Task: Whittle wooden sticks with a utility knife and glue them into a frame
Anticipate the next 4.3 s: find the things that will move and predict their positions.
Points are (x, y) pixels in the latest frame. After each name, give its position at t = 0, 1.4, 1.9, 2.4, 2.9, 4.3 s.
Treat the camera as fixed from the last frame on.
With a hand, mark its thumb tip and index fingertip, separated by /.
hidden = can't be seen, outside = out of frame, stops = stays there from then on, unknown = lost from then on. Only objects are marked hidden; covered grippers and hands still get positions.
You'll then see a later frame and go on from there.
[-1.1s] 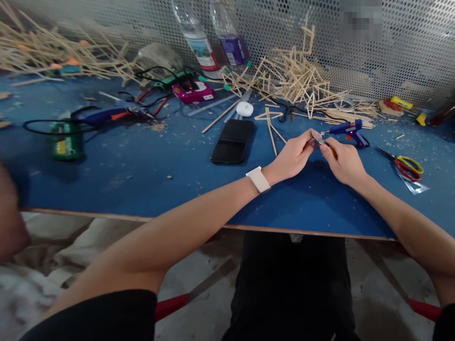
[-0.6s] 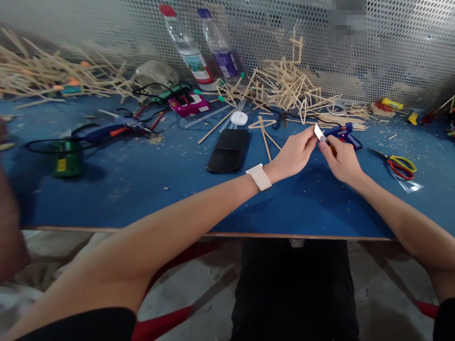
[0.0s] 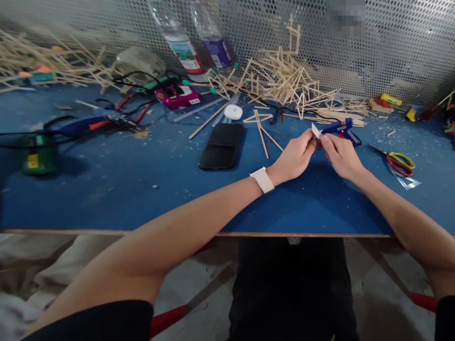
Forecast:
yellow utility knife: (321, 136) (326, 146) stops
left hand: (318, 138)/(317, 146) (328, 134)/(311, 150) (328, 141)/(316, 149) (329, 139)/(314, 149) (326, 142)/(318, 149) (330, 138)/(315, 149)

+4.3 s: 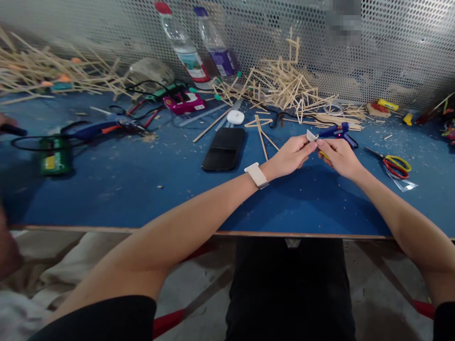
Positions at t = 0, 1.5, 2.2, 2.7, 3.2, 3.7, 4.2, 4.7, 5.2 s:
left hand: (326, 142)/(313, 152) (314, 143)/(308, 151) (326, 139)/(311, 151) (313, 136)/(305, 148) (317, 137)/(306, 150) (316, 132)/(308, 147) (319, 138)/(308, 148) (323, 139)/(312, 152) (316, 139)/(309, 149)
right hand: (315, 137)/(322, 159) (315, 137)/(318, 160) (317, 134)/(321, 158) (315, 136)/(320, 158) (319, 134)/(321, 157) (323, 130)/(324, 154) (318, 134)/(320, 157) (321, 132)/(322, 155) (317, 136)/(321, 158)

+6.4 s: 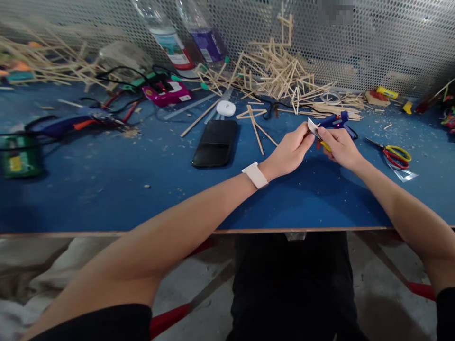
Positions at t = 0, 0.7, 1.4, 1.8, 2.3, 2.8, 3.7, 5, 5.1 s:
left hand: (318, 133)/(314, 139) (314, 135)/(310, 142) (323, 131)/(311, 144) (319, 126)/(305, 143) (316, 127)/(305, 139) (314, 133)/(307, 137) (322, 126)/(302, 141) (326, 135)/(306, 145) (326, 134)/(305, 144)

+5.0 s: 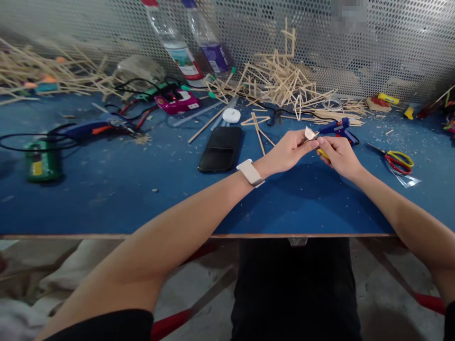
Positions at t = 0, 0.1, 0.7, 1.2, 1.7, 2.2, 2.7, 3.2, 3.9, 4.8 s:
yellow utility knife: (318, 148) (318, 147) (329, 132) (319, 144) (317, 147) (319, 142) (318, 145) stops
left hand: (326, 141)/(308, 151) (326, 140)/(307, 150) (321, 131)/(311, 141) (316, 134)/(308, 145) (317, 133)/(305, 147) (312, 128)/(304, 143) (315, 132)/(305, 145) (316, 131)/(306, 146) (315, 134)/(309, 144) (313, 127)/(303, 143)
right hand: (315, 136)/(321, 157) (315, 135)/(321, 157) (329, 118)/(325, 143) (317, 129)/(318, 152) (315, 132)/(317, 155) (317, 129)/(318, 152) (315, 131)/(317, 155) (315, 130)/(317, 154) (313, 127)/(316, 153) (313, 125)/(315, 151)

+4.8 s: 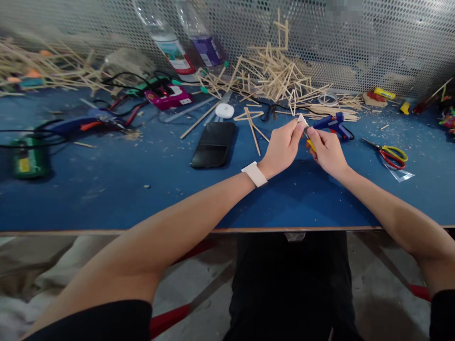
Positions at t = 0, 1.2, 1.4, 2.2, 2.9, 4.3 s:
left hand: (305, 121)/(297, 138) (244, 139)/(213, 120) (238, 138)/(211, 120) (213, 134)/(200, 125) (236, 134)/(205, 116) (236, 108)/(242, 116)
right hand: (305, 119)/(309, 147) (298, 144)/(311, 141) (298, 145)/(311, 143) (296, 149)/(307, 146) (299, 149)/(308, 147) (301, 137)/(313, 144)

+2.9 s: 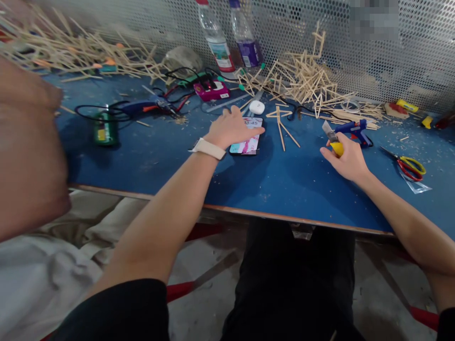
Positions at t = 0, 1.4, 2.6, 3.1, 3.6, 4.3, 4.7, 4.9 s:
yellow utility knife: (333, 140) (335, 139) (333, 145) (331, 143) (331, 142) (328, 143) (330, 145) (330, 150)
left hand: (263, 131)/(239, 112) (271, 108)/(273, 116) (335, 136)/(323, 150) (331, 141)/(325, 151) (336, 139)/(325, 152) (324, 147)/(322, 156) (330, 149)/(322, 159) (333, 149)/(321, 158)
right hand: (320, 151)/(328, 150) (324, 139)/(334, 147) (331, 132)/(331, 155) (329, 137)/(332, 157) (329, 136)/(330, 157) (327, 139)/(332, 159) stops

